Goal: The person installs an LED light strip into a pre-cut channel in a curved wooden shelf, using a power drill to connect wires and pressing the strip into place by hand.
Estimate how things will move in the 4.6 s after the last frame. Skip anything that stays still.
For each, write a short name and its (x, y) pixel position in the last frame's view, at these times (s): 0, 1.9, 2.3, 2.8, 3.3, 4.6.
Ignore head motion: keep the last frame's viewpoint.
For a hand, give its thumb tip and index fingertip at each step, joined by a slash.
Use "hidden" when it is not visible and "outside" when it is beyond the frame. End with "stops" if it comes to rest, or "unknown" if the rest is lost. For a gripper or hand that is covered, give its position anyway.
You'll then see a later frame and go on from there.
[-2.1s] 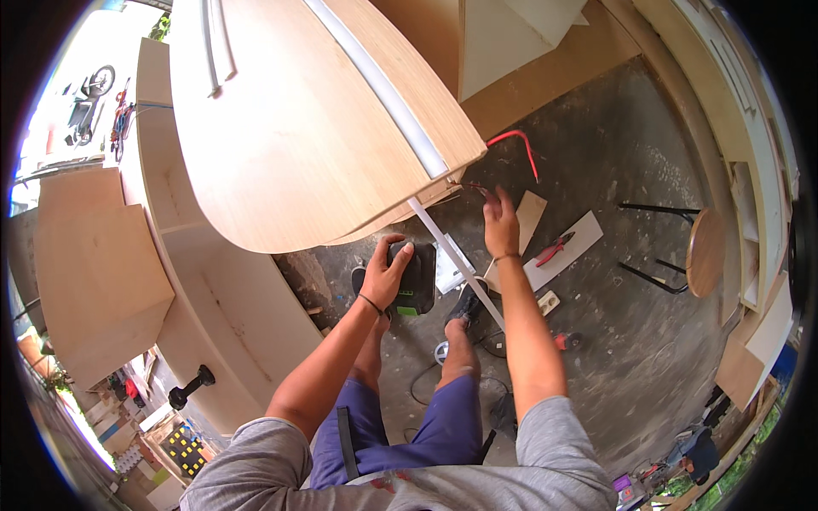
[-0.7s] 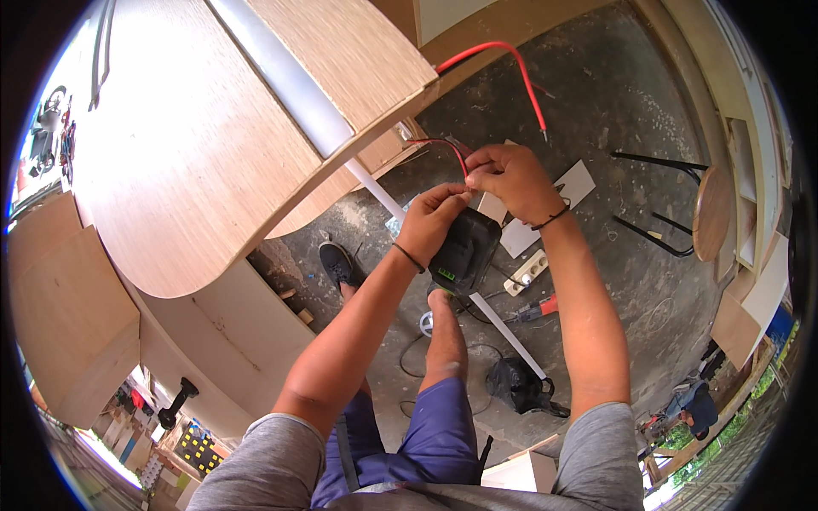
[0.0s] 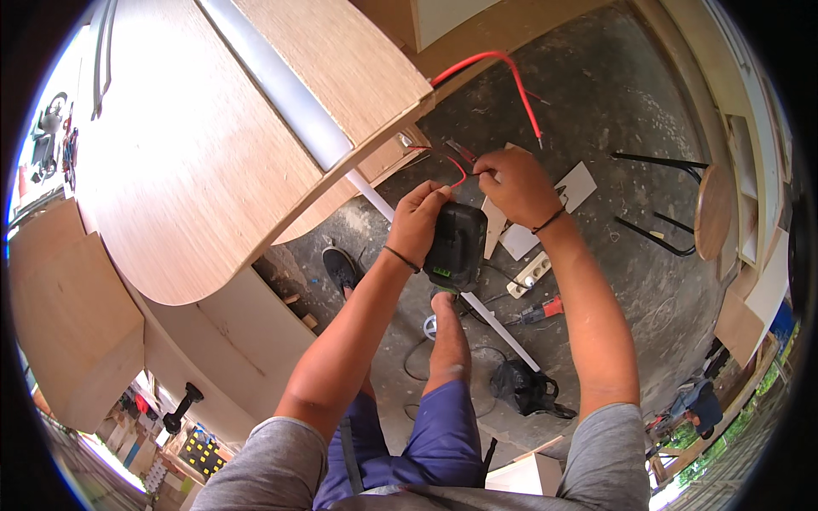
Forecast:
black and green drill battery: (455, 245) (462, 229) (462, 225) (464, 224) (463, 222) (453, 211)
thin red and black wire: (458, 165) (443, 150) (447, 150) (450, 149) (452, 148) (431, 137)
left hand: (444, 188)/(451, 202) (442, 162)/(457, 178) (446, 168)/(461, 177) (459, 187)/(462, 170) (466, 181)/(463, 169) (436, 162)/(438, 161)
right hand: (485, 176)/(482, 169) (452, 181)/(456, 176) (462, 173)/(467, 157) (458, 170)/(468, 161) (463, 165)/(466, 167) (446, 152)/(449, 154)

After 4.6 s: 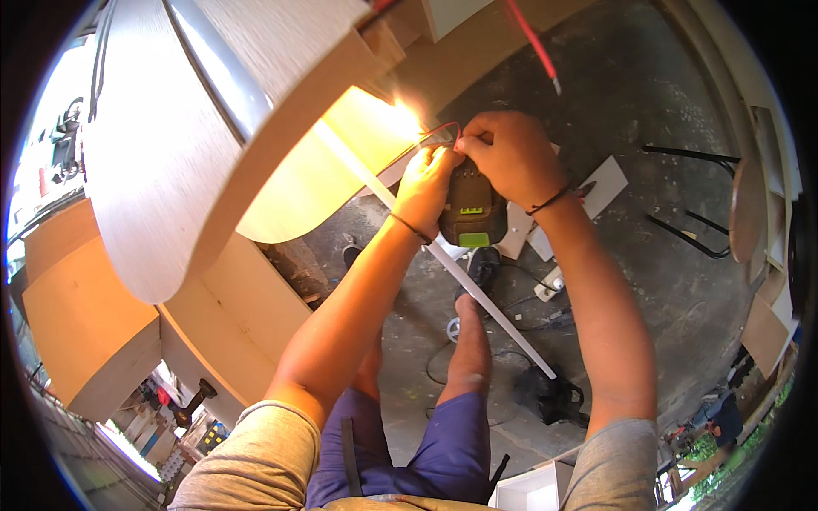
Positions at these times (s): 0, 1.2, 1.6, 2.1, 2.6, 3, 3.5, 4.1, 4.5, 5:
black and green drill battery: (473, 204) (470, 204) (479, 212) (386, 297) (444, 263) (460, 261) (403, 318) hidden hidden hidden
long white LED diffuser strip: (435, 249) (435, 249) (435, 249) (435, 249) (435, 249) (435, 249) (341, 189) (306, 133) (117, 154) (46, 159)
thin red and black wire: (447, 125) (463, 112) (473, 115) (473, 135) (473, 135) (473, 135) hidden hidden hidden hidden
left hand: (455, 152)/(457, 152) (467, 142)/(470, 142) (471, 150)/(466, 151) (368, 272)/(367, 259) (362, 399)/(346, 376) (370, 405)/(349, 384) (374, 396)/(360, 380) (306, 393)/(315, 386) (146, 242)/(169, 235) (77, 129)/(85, 121)
right hand: (464, 140)/(467, 142) (481, 133)/(488, 134) (502, 118)/(506, 111) (381, 339)/(417, 258) (433, 280)/(464, 258) (462, 279)/(473, 248) (401, 169)/(404, 141) (407, 184)/(407, 166) (263, 259)/(267, 243) (181, 213)/(190, 197)

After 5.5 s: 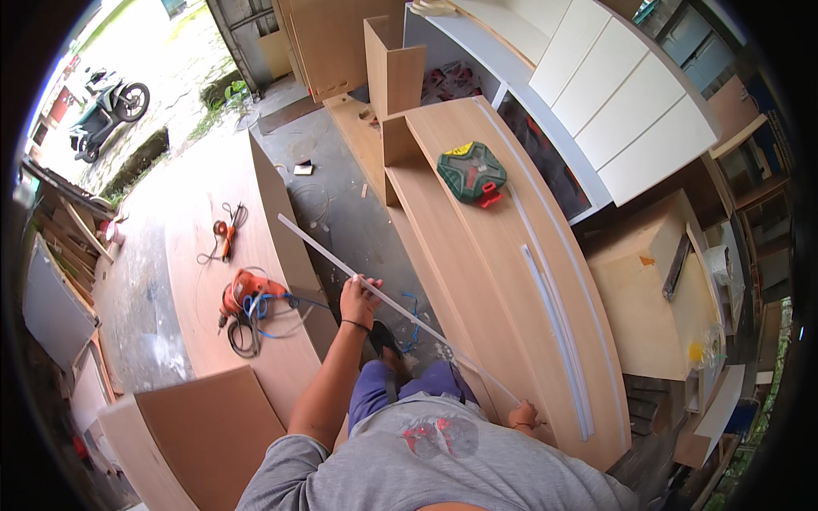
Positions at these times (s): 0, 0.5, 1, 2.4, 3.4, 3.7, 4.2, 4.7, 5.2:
long white LED diffuser strip: (406, 313) (403, 257) (433, 225) (519, 230) (504, 216) (502, 215) (501, 214) (493, 206) (491, 215)
left hand: (354, 277)/(361, 276) (380, 234)/(385, 238) (435, 236)/(429, 248) (436, 189)/(437, 179) (480, 160)/(482, 157) stops
right hand: (516, 410)/(517, 405) (495, 352)/(502, 351) (441, 244)/(447, 237) (522, 208)/(519, 195) (516, 204)/(514, 194) (512, 201)/(515, 196) (508, 199)/(510, 193) (493, 189)/(492, 180) (473, 162)/(476, 151)

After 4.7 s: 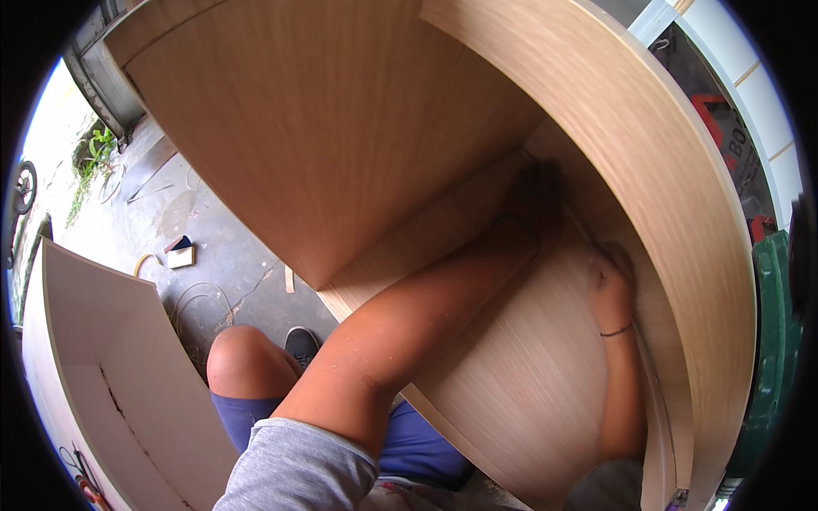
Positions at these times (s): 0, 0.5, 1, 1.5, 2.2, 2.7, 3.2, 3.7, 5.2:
long white LED diffuser strip: (639, 335) (665, 386) (669, 425) (670, 461) hidden hidden hidden hidden hidden
left hand: (553, 195)/(550, 169) (558, 197)/(554, 177) (545, 188)/(543, 168) (527, 222)/(533, 206) (514, 221)/(519, 201) (519, 220)/(518, 201) (522, 223)/(521, 199) (493, 227)/(491, 205) (421, 357)/(433, 330)
right hand: (598, 267)/(593, 244) (554, 206)/(551, 177) (536, 184)/(530, 156) (601, 259)/(593, 240) (613, 278)/(608, 262) (655, 344)/(655, 324) (683, 401)/(688, 386) (678, 408)/(683, 395) (548, 425)/(552, 422)

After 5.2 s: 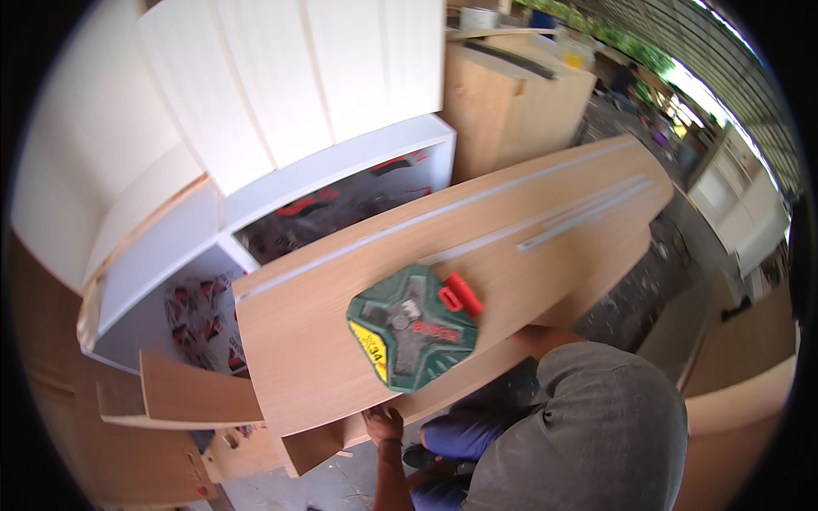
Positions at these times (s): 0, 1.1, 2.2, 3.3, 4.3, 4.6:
left hand: (391, 407)/(378, 397) (595, 329)/(589, 333) (635, 217)/(629, 216) (604, 200)/(598, 186) stops
right hand: (474, 322)/(476, 315) (661, 323)/(657, 329) (644, 194)/(641, 198) (596, 183)/(594, 182) (597, 180)/(596, 180) (601, 177)/(601, 174)

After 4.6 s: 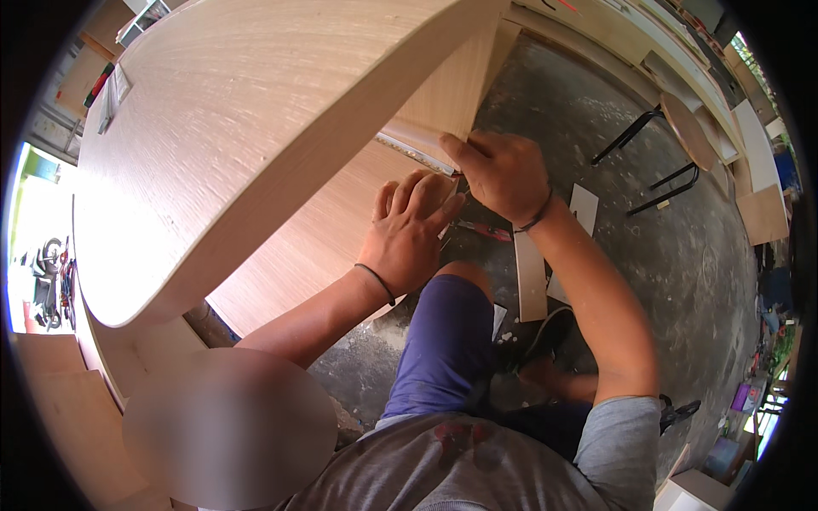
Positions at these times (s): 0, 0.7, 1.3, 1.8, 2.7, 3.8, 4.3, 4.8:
long white LED diffuser strip: (412, 137) (528, 183) (496, 231) (516, 242) (515, 203) (483, 198) (495, 195) (506, 202)
left hand: (425, 233)/(461, 194) (404, 193)/(405, 167) (405, 185)/(410, 158) (425, 196)/(422, 147) (416, 223)/(442, 195) (413, 226)/(456, 202) (406, 207)/(442, 194) (417, 218)/(458, 202)
right hand: (461, 166)/(446, 145) (709, 286)/(716, 267) (613, 299)/(618, 272) (647, 358)/(651, 332) (588, 255)/(573, 222) (575, 259)/(559, 235) (583, 253)/(566, 226) (586, 251)/(570, 223)

